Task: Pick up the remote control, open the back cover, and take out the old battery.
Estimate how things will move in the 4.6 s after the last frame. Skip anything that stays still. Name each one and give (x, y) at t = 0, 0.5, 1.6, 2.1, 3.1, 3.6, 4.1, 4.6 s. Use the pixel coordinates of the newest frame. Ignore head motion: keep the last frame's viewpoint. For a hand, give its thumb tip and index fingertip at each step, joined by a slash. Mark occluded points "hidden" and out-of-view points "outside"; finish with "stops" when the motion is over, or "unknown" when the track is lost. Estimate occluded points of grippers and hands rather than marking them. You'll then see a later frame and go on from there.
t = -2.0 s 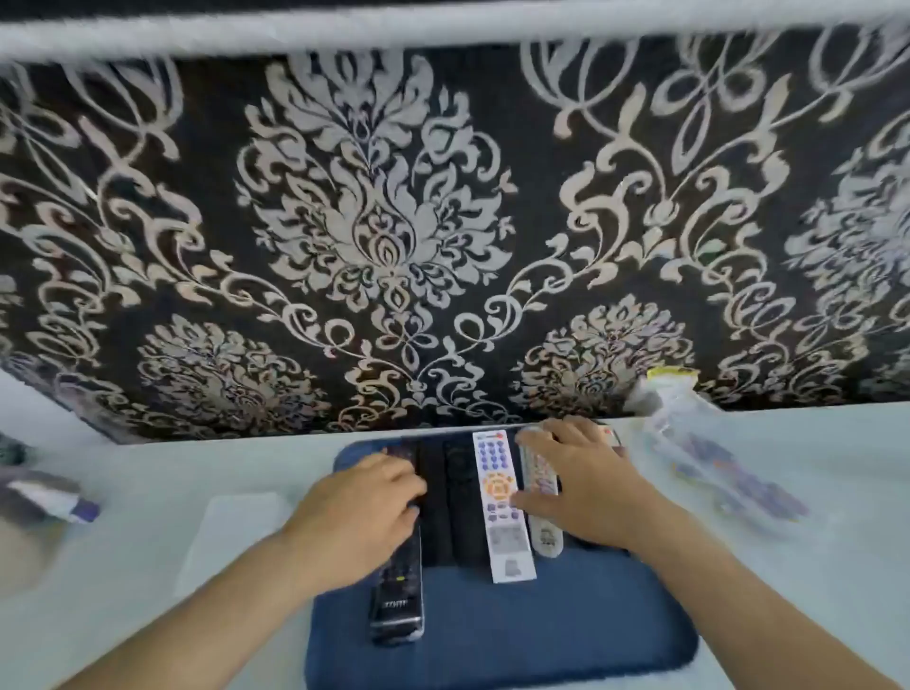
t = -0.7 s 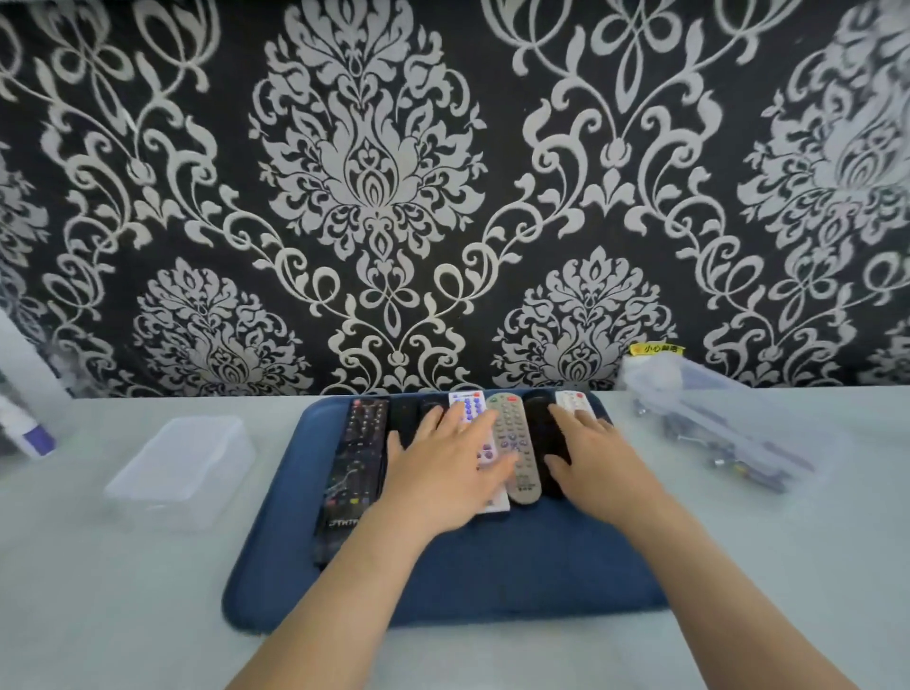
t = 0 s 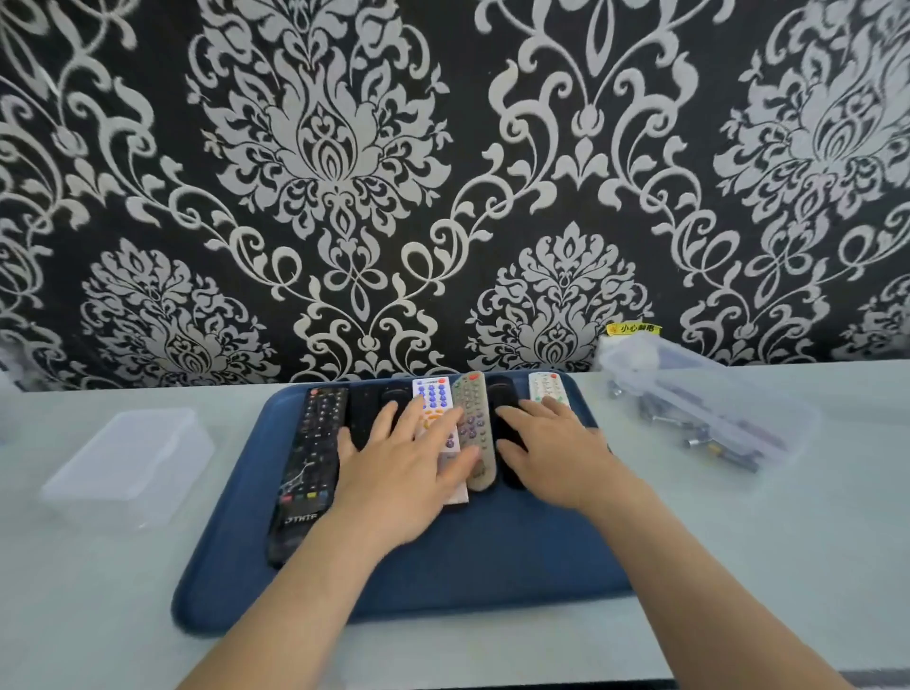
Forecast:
white-faced remote with blue and orange buttons and dark back: (439, 435) (439, 435) (440, 444) (430, 420) (429, 378) (480, 369) (495, 360) (443, 371)
black battery cover: hidden hidden hidden hidden (427, 447) (462, 425) (439, 527) (435, 541)
purple battery: hidden hidden hidden hidden hidden hidden (494, 398) (453, 425)
purple battery: hidden hidden hidden hidden hidden hidden (508, 398) (465, 424)
left hand: (472, 447)/(459, 400) (442, 442)/(439, 403) (416, 447)/(437, 442) (459, 446)/(439, 401) (425, 438)/(421, 375) (476, 449)/(460, 388) (425, 485)/(449, 484) (451, 455)/(448, 425)
right hand: (501, 436)/(502, 412) (461, 429)/(445, 403) (415, 447)/(445, 474) (474, 421)/(446, 405) (420, 404)/(395, 404) (462, 376)/(444, 377) (505, 347)/(472, 362) (471, 351)/(429, 389)

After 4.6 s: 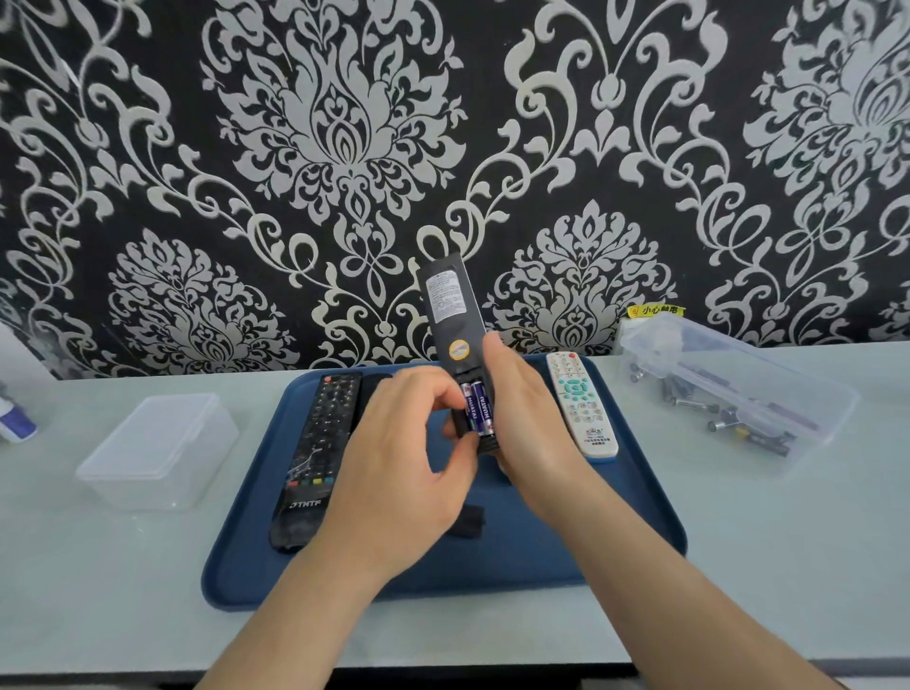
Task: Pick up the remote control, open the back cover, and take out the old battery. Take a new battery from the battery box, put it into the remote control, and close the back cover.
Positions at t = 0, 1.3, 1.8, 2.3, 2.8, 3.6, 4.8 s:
white-faced remote with blue and orange buttons and dark back: (461, 353) (444, 353) (442, 353) (458, 354) (449, 337) (284, 374) (226, 420)
purple battery: (471, 407) (459, 411) (453, 409) (467, 382) (406, 409) hidden hidden
purple battery: (483, 405) (467, 408) (462, 408) (474, 381) (453, 393) hidden hidden
left hand: (469, 436)/(466, 406) (466, 418)/(469, 399) (462, 430)/(462, 387) (457, 403)/(476, 380) (455, 404)/(447, 375) (196, 430)/(151, 419) (94, 382)/(103, 405)
right hand: (488, 331)/(447, 371) (464, 364)/(429, 378) (474, 339)/(417, 360) (475, 359)/(438, 361) (458, 351)/(422, 365) (248, 419)/(257, 399) (175, 431)/(194, 437)

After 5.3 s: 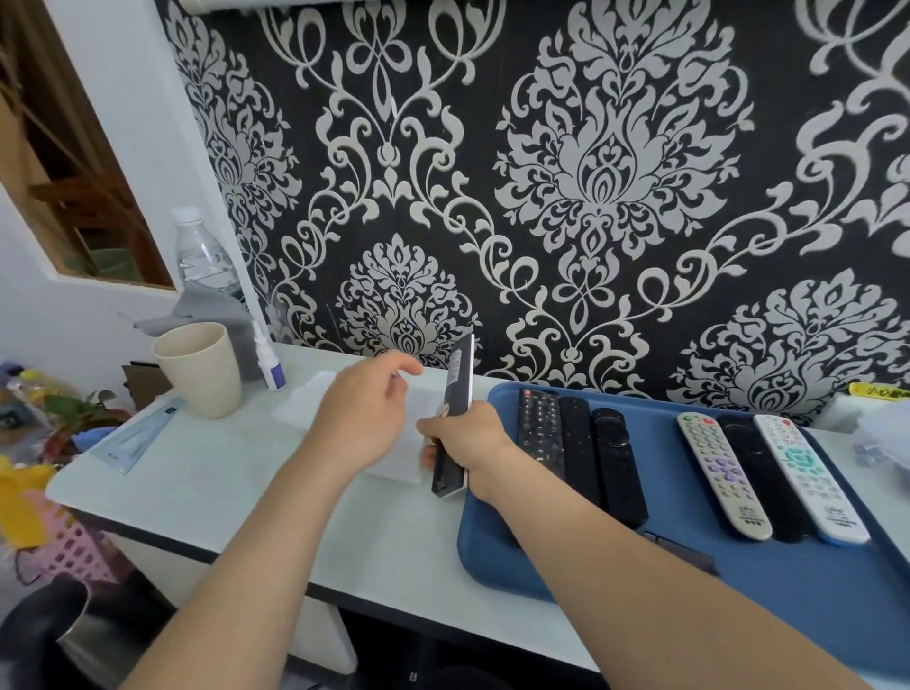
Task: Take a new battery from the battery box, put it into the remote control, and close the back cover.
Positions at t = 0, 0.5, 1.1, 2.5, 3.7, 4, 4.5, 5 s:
white-faced remote with blue and orange buttons and dark back: (454, 414) (578, 410) (744, 499) (797, 533) stops
long clear battery box: (887, 441) (887, 441) (887, 441) outside outside stops
left hand: (386, 377)/(418, 368) (484, 383)/(511, 383) (720, 506)/(675, 421) outside outside outside outside (802, 433)/(835, 410)
right hand: (419, 428)/(435, 425) (550, 397)/(532, 404) (712, 502)/(693, 480) outside outside outside outside (882, 434)/(853, 412)

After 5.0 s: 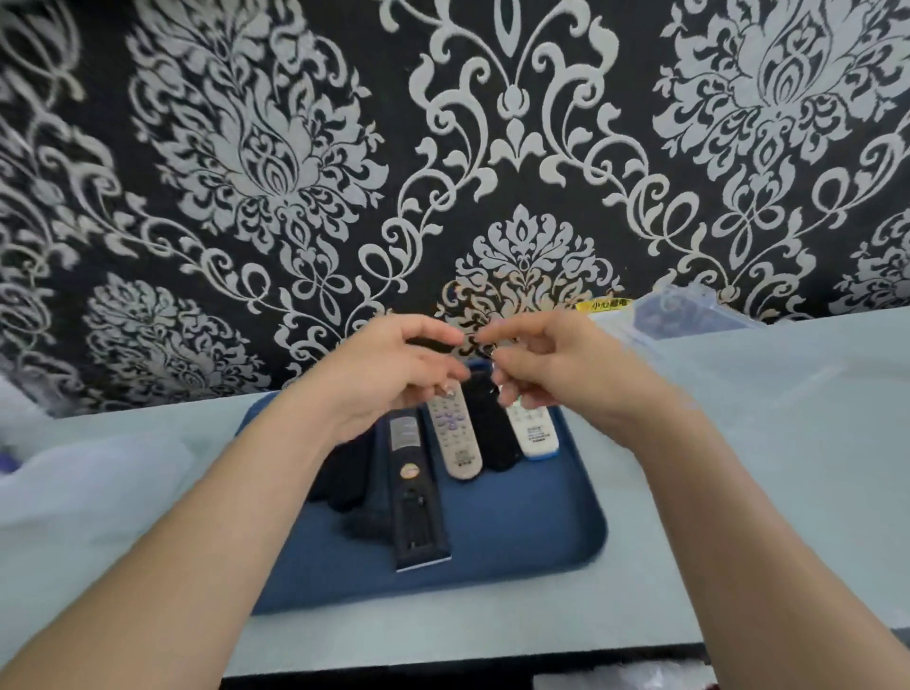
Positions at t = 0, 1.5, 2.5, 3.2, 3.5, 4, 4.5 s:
white-faced remote with blue and orange buttons and dark back: (412, 484) (393, 365) (391, 350) (412, 356) (402, 350) (394, 348) (357, 369)
red battery: hidden (352, 402) (366, 421) (380, 404) (389, 411) (396, 390) (380, 395)
left hand: (442, 375)/(464, 345) (339, 386)/(346, 371) (404, 416)/(411, 400) (382, 403)/(385, 380) (396, 406)/(400, 387) (397, 408)/(407, 384) (337, 360)/(346, 356)
right hand: (493, 356)/(473, 343) (379, 378)/(386, 382) (385, 355)/(379, 368) (391, 370)/(394, 369) (432, 328)/(384, 354) (419, 326)/(381, 344) (360, 397)/(341, 384)

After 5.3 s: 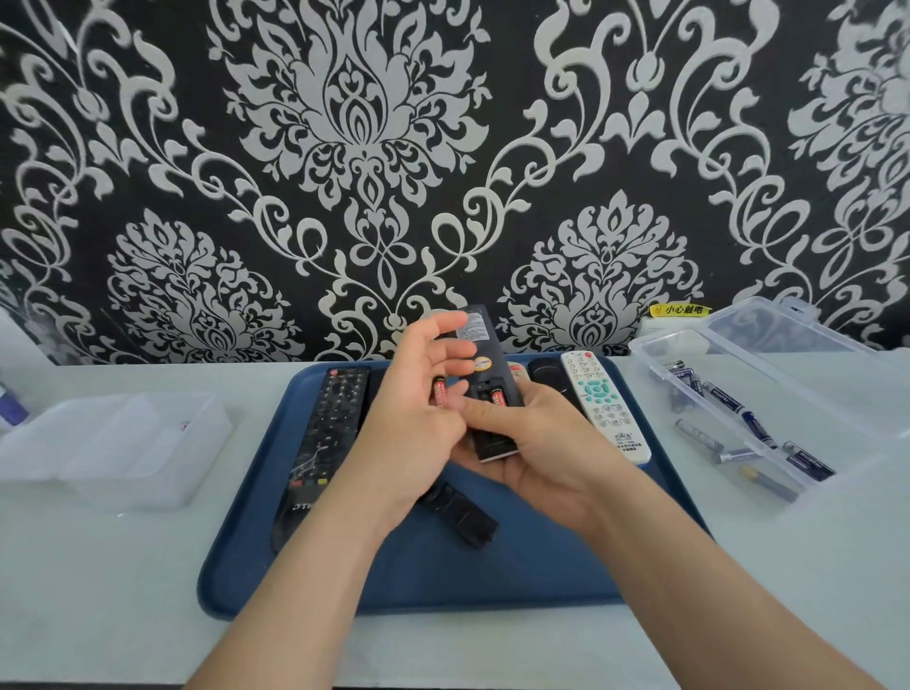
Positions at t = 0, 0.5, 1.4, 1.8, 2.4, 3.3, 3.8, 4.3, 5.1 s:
white-faced remote with blue and orange buttons and dark back: (485, 378) (507, 353) (481, 348) (482, 343) (502, 346) (457, 349) (501, 336) (535, 337) (502, 346)
black battery cover: (461, 514) (461, 514) (461, 514) (461, 514) (461, 514) (461, 514) (461, 514) (475, 500) (467, 397)
red battery: (499, 403) (517, 393) (502, 397) (505, 396) (521, 394) (483, 406) (524, 383) (552, 396) (523, 389)
red battery: (439, 390) (464, 364) (482, 383) (481, 366) (507, 394) (471, 410) (509, 386) (539, 398) (509, 391)
left hand: (452, 428)/(475, 325) (469, 367)/(488, 340) (505, 398)/(496, 354) (501, 382)/(490, 326) (508, 385)/(499, 357) (462, 390)/(468, 354) (467, 452)/(483, 383) (505, 478)/(497, 476) (478, 412)/(464, 345)
right hand: (441, 401)/(441, 387) (488, 346)/(474, 359) (509, 329)/(456, 348) (509, 323)/(447, 349) (523, 330)/(472, 339) (470, 444)/(432, 366) (498, 403)/(482, 359) (512, 374)/(516, 354) (473, 388)/(466, 360)

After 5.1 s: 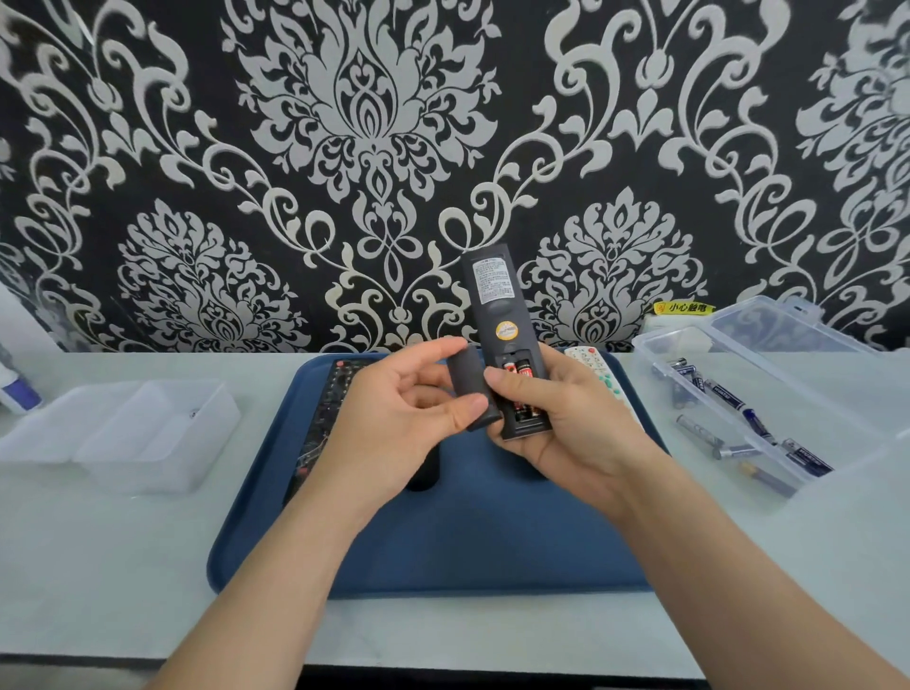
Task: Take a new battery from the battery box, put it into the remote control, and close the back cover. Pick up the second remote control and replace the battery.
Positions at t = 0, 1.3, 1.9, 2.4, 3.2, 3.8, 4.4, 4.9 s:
white-faced remote with blue and orange buttons and dark back: (508, 339) (510, 333) (478, 347) (460, 381) (307, 418) (300, 413) (295, 425) (295, 425)
long black remote in plastic wrap: (323, 434) (323, 434) (335, 437) (404, 451) (390, 441) (389, 417) (481, 329) (488, 348)
slim black remote: (380, 410) (380, 410) (383, 414) (453, 445) (432, 424) stops
black remote with round pad: (424, 462) hidden (419, 425) (493, 458) (466, 446) stops
black battery cover: (473, 386) (511, 383) hidden hidden hidden hidden hidden hidden
left hand: (482, 403)/(470, 337) (524, 405)/(511, 350) (416, 424)/(398, 381) (437, 375)/(453, 414) (337, 446)/(311, 422) (314, 405)/(288, 407) (471, 456)/(449, 441) (451, 355)/(477, 359)
right hand: (478, 379)/(471, 352) (537, 312)/(473, 326) (493, 362)/(471, 344) (456, 390)/(451, 381) (353, 526)/(366, 434) (384, 474)/(407, 457) (499, 348)/(478, 338) (488, 341)/(475, 340)

